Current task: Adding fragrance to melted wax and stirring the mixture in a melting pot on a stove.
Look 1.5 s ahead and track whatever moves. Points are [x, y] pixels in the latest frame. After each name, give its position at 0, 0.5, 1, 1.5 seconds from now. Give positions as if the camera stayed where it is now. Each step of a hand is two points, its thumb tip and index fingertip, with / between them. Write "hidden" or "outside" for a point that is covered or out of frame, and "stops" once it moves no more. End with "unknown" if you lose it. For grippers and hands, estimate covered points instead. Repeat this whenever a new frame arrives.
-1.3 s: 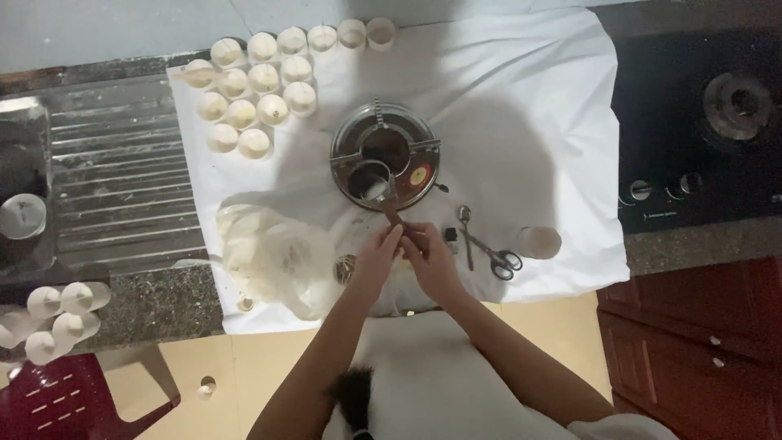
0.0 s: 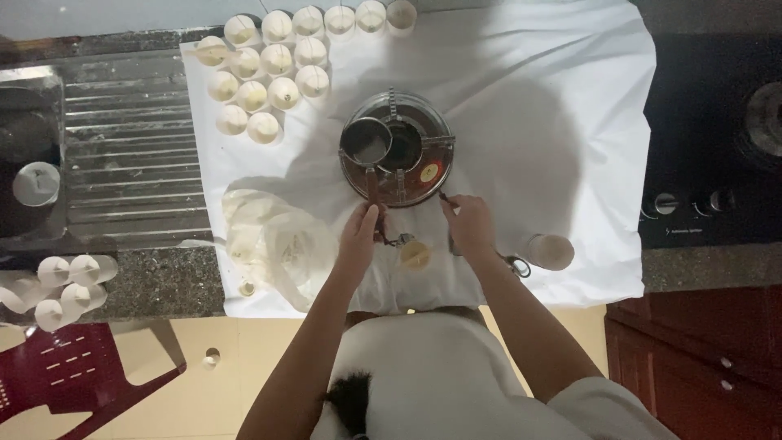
small metal melting pot with wooden handle: [367, 143] [395, 143] stops
left hand: [377, 205]/[388, 215] [400, 198]/[405, 206] [406, 197]/[405, 204] [394, 205]/[399, 218]
right hand: [445, 201]/[448, 203] [453, 192]/[455, 193] stops

